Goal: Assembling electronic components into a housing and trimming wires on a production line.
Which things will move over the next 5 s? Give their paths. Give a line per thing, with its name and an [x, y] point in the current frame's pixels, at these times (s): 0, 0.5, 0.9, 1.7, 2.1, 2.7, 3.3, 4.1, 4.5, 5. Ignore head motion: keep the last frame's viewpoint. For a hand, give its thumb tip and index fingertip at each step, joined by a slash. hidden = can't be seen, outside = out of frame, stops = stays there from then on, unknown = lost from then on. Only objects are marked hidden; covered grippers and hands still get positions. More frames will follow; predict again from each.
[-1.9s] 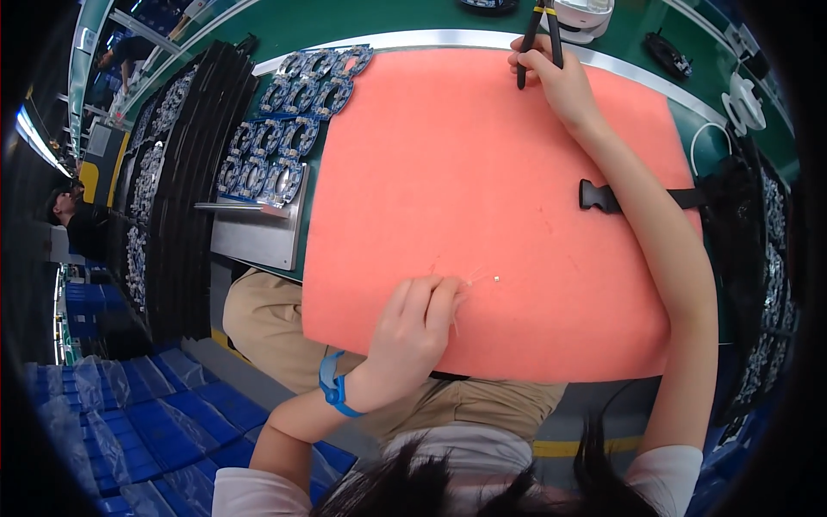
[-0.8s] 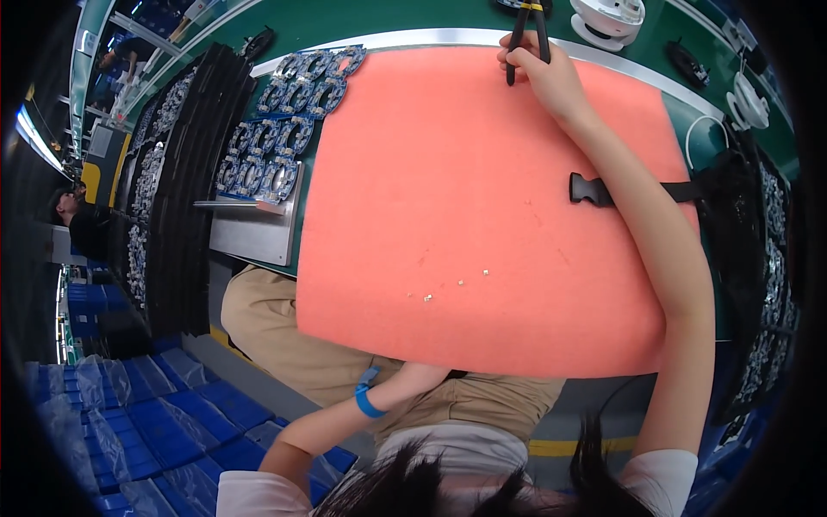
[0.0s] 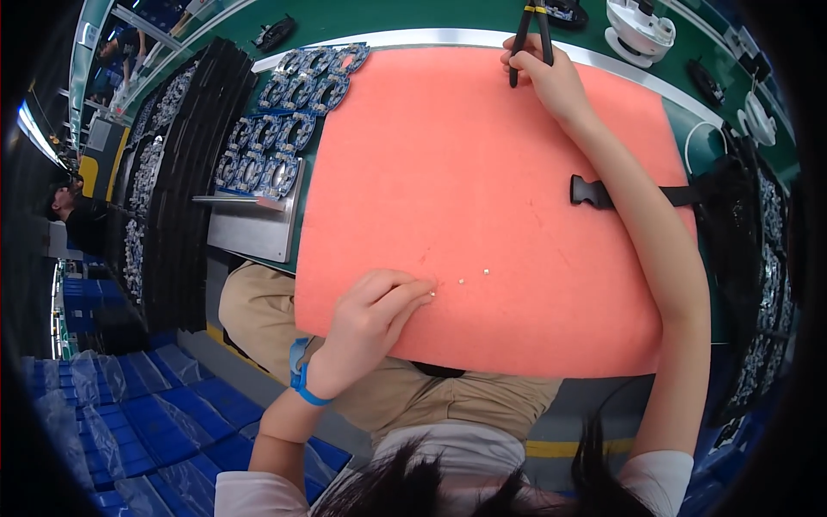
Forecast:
black and yellow cutting pliers: [534, 16] [532, 15] [532, 16] [531, 19] [534, 19] [530, 22] [456, 117] [455, 123] [449, 122] [477, 75]
left hand: [423, 302]/[426, 284] [449, 289]/[445, 278] [460, 285]/[457, 276] [482, 296]/[481, 289] [499, 401]/[502, 398] [481, 333]/[480, 315] [509, 375]/[514, 352] [454, 405]/[467, 390] [411, 360]/[433, 322] [453, 265]/[480, 210]
right hand: [512, 54]/[506, 51] [510, 52]/[503, 49] [513, 53]/[503, 48] [509, 56]/[503, 52] [512, 57]/[504, 53] [513, 63]/[505, 55] [488, 131]/[474, 86] [482, 137]/[474, 88] [477, 137]/[470, 89] [474, 98]/[480, 64]

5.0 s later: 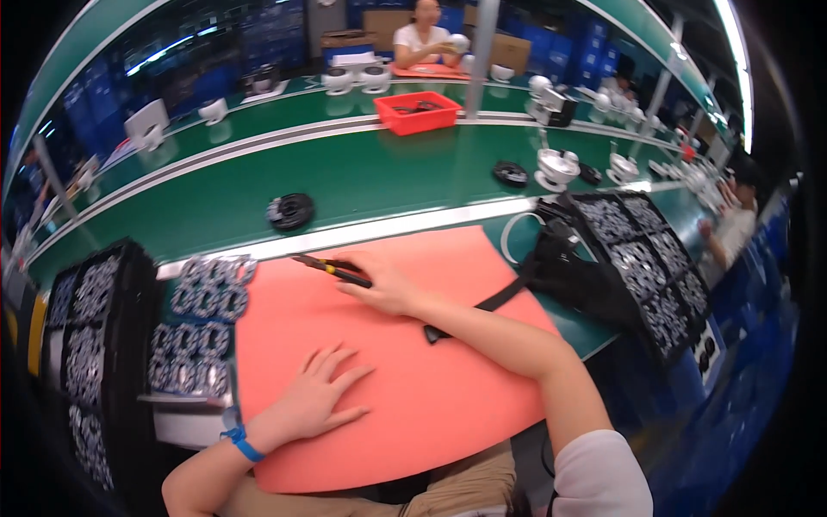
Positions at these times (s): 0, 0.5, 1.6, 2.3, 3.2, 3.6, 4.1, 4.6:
black and yellow cutting pliers: [335, 269] [400, 212] [330, 247] [342, 304] [344, 281] [312, 331] [334, 304] [331, 299]
left hand: [367, 410]/[369, 366] [358, 396]/[365, 362] [352, 398]/[365, 363] unknown
right hand: [337, 288]/[334, 258] [388, 216]/[377, 219] [347, 250]/[349, 265] [345, 289]/[368, 300] [347, 275]/[368, 286] [328, 355]/[329, 337] [345, 313]/[363, 312] [341, 306]/[357, 311]

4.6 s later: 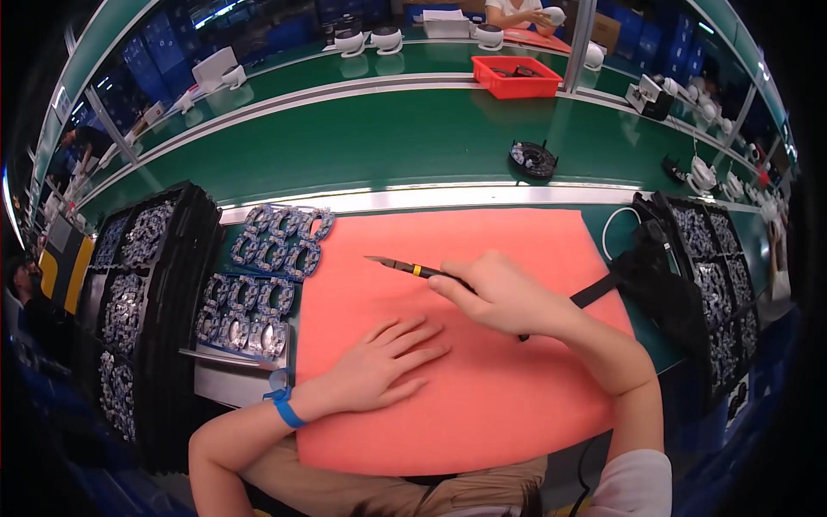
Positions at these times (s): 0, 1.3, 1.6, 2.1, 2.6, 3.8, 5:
black and yellow cutting pliers: [423, 271] [424, 268] [433, 244] [453, 232] [458, 225] [426, 305] hidden
left hand: [423, 381]/[447, 344] [433, 375]/[451, 341] [433, 379]/[452, 342] [431, 378]/[451, 342] [432, 376]/[450, 336] [415, 327]/[415, 318] unknown
right hand: [435, 283]/[448, 289] [441, 285]/[458, 310] [452, 253]/[463, 287] [468, 224]/[470, 244] [469, 244]/[466, 254] [426, 345]/[425, 354] [411, 376]/[422, 391]

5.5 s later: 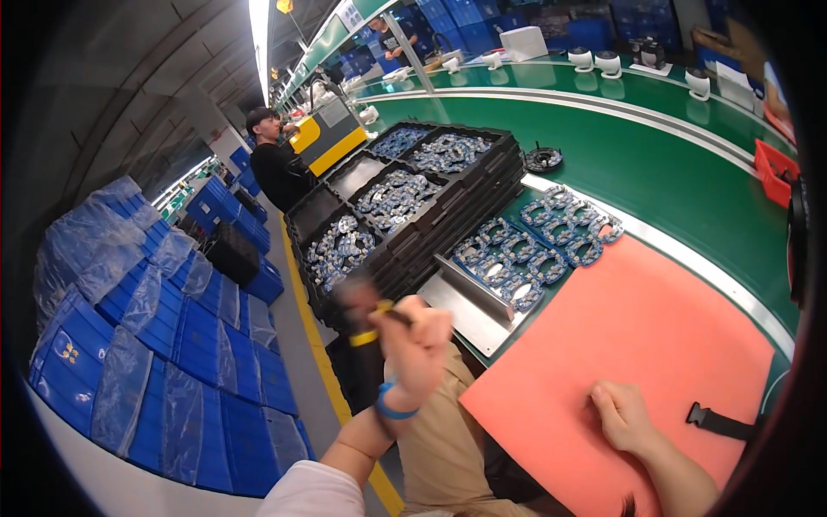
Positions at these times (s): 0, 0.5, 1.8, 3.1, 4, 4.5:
black and yellow cutting pliers: [372, 326] [587, 322] [585, 339] [574, 341] [571, 342] [565, 342]
left hand: [367, 311]/[415, 340] [556, 343]/[553, 364] [582, 396]/[564, 390] unknown
right hand: [597, 390]/[589, 408] [597, 381]/[590, 381] [635, 348]/[613, 366] [609, 354]/[604, 368] [602, 360]/[603, 370] [598, 362]/[600, 370]

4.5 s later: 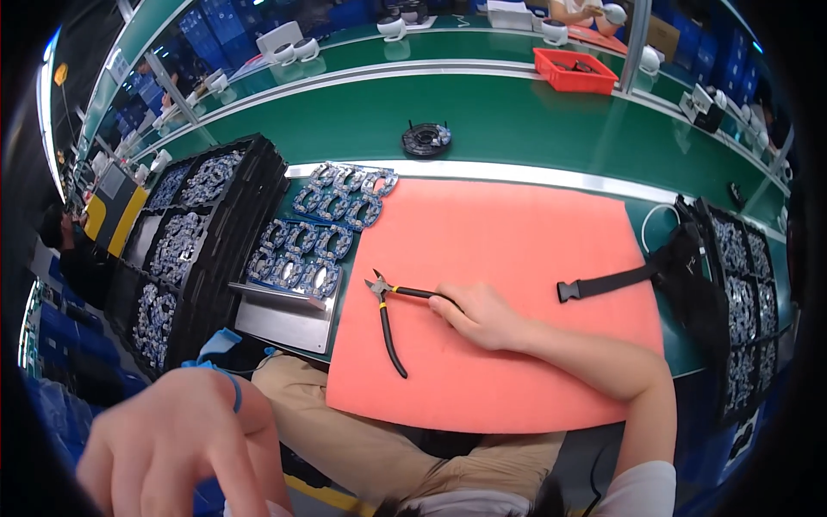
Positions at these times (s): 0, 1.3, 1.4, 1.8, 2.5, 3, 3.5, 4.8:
right hand: [435, 302]/[445, 308] [444, 321]/[450, 314] stops

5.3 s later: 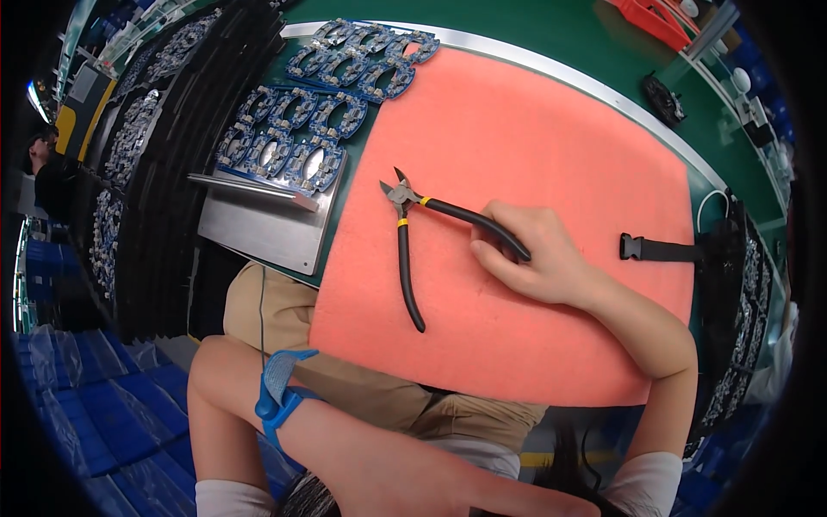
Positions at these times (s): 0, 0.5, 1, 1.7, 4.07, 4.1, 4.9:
blue panel of ring circuit boards: [360, 59] [360, 59] [360, 59] [307, 3] [236, 118] [241, 115] [199, 141]
right hand: [481, 245]/[486, 239] [486, 249]/[492, 240] [477, 145]/[476, 147] outside [269, 65]/[288, 47] [272, 62]/[291, 47] [193, 83]/[205, 48]

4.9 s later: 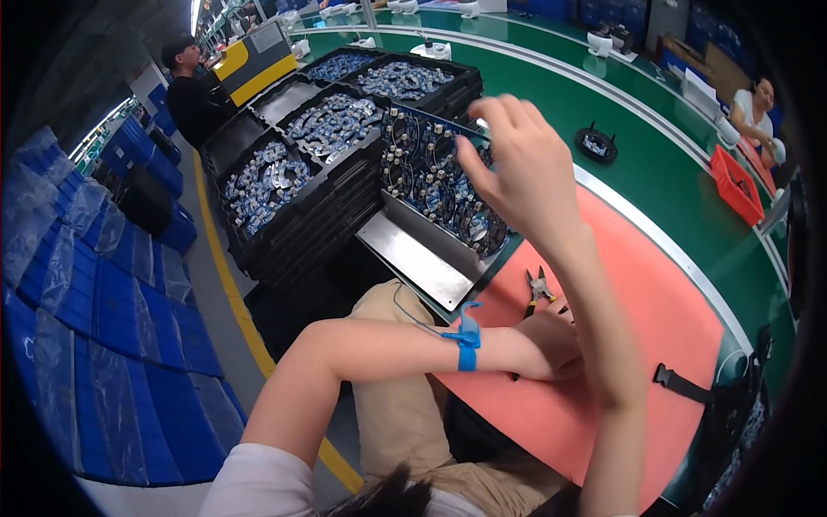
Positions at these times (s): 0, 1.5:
blue panel of ring circuit boards: [443, 177] [599, 233]
left hand: [578, 368]/[592, 353] [585, 373]/[609, 340]
right hand: [465, 139]/[481, 123] [596, 196]/[594, 185]

